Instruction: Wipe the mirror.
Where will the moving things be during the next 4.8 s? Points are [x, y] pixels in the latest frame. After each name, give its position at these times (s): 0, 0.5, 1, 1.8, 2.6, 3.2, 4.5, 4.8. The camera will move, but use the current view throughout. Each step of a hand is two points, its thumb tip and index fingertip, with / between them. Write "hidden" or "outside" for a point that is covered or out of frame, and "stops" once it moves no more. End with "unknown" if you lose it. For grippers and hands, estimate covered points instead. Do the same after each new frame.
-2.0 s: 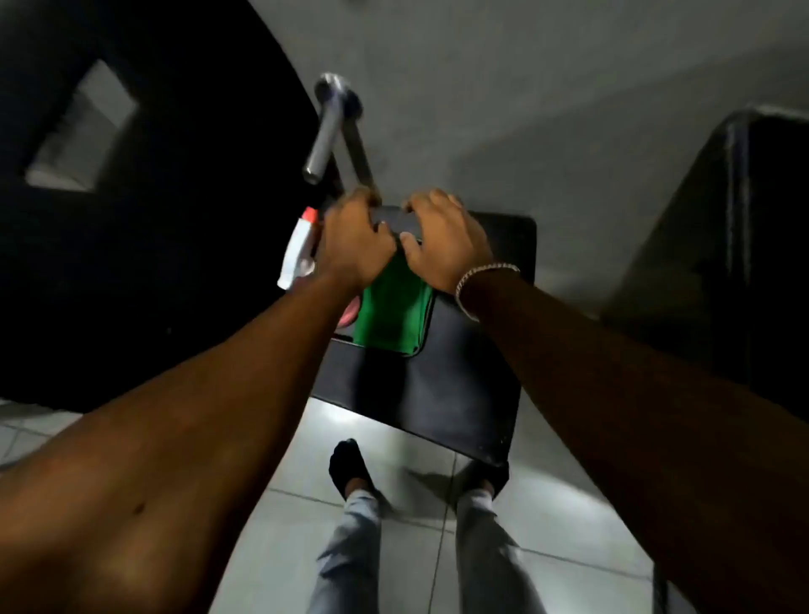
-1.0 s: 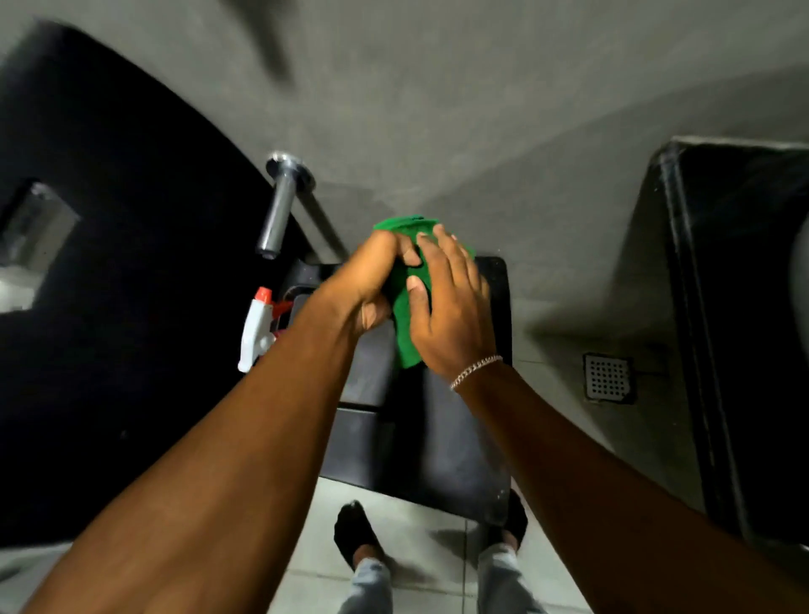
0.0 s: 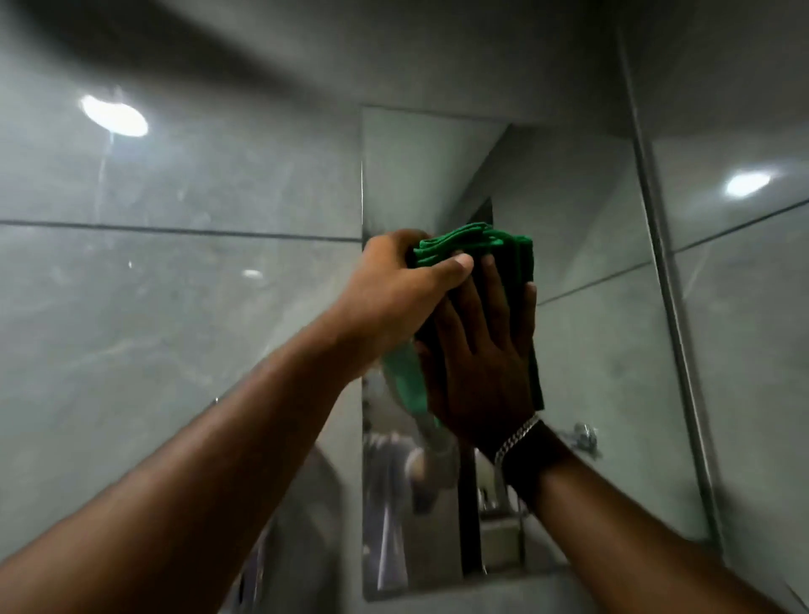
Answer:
green cloth: [478, 304] [447, 119] [410, 167] [406, 178] [397, 228] [418, 236] [397, 342] [411, 366]
left hand: [466, 260]/[464, 265] [394, 102]/[389, 87] [334, 189]/[313, 135] [344, 203]/[318, 143] [348, 236]/[315, 171] [349, 282]/[314, 215] [350, 354]/[319, 286] [330, 390]/[299, 321]
right hand: [421, 331]/[439, 269] [409, 150]/[405, 93] [392, 163]/[386, 118] [389, 177]/[380, 131] [389, 242]/[367, 199] [403, 234]/[392, 189] [388, 377]/[364, 329] [378, 392]/[376, 336]

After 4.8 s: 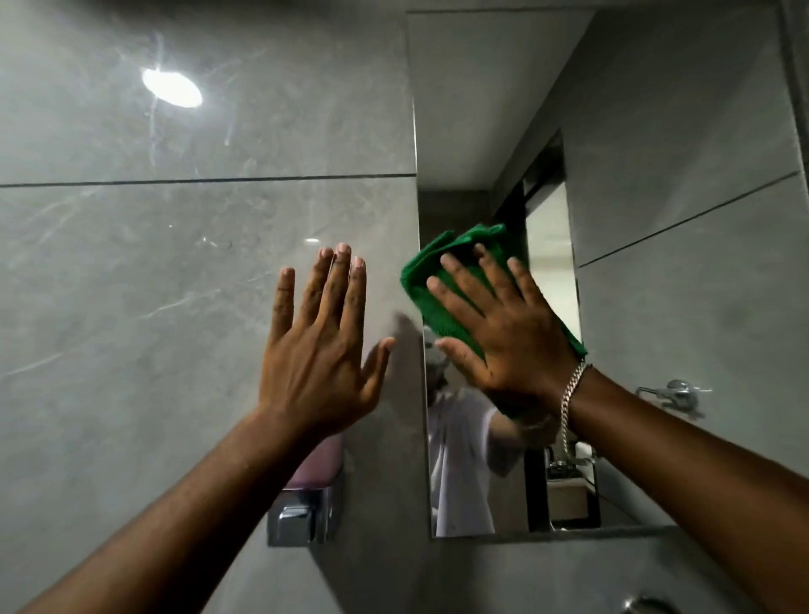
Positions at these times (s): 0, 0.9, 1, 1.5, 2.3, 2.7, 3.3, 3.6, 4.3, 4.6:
green cloth: [480, 304] [515, 439] [518, 440] [554, 438] [783, 430] [806, 289] [763, 110] [709, 55] [599, 68] [533, 114]
left hand: [389, 335]/[352, 261] [420, 426]/[386, 338] [476, 457]/[459, 368] [628, 484]/[581, 400] outside outside outside/[800, 35] [762, 53]/outside [631, 69]/[613, 4] [554, 126]/[548, 62]
right hand: [442, 339]/[436, 278] [471, 452]/[491, 390] [479, 453]/[497, 388] [765, 407]/[754, 337] outside outside outside outside outside outside

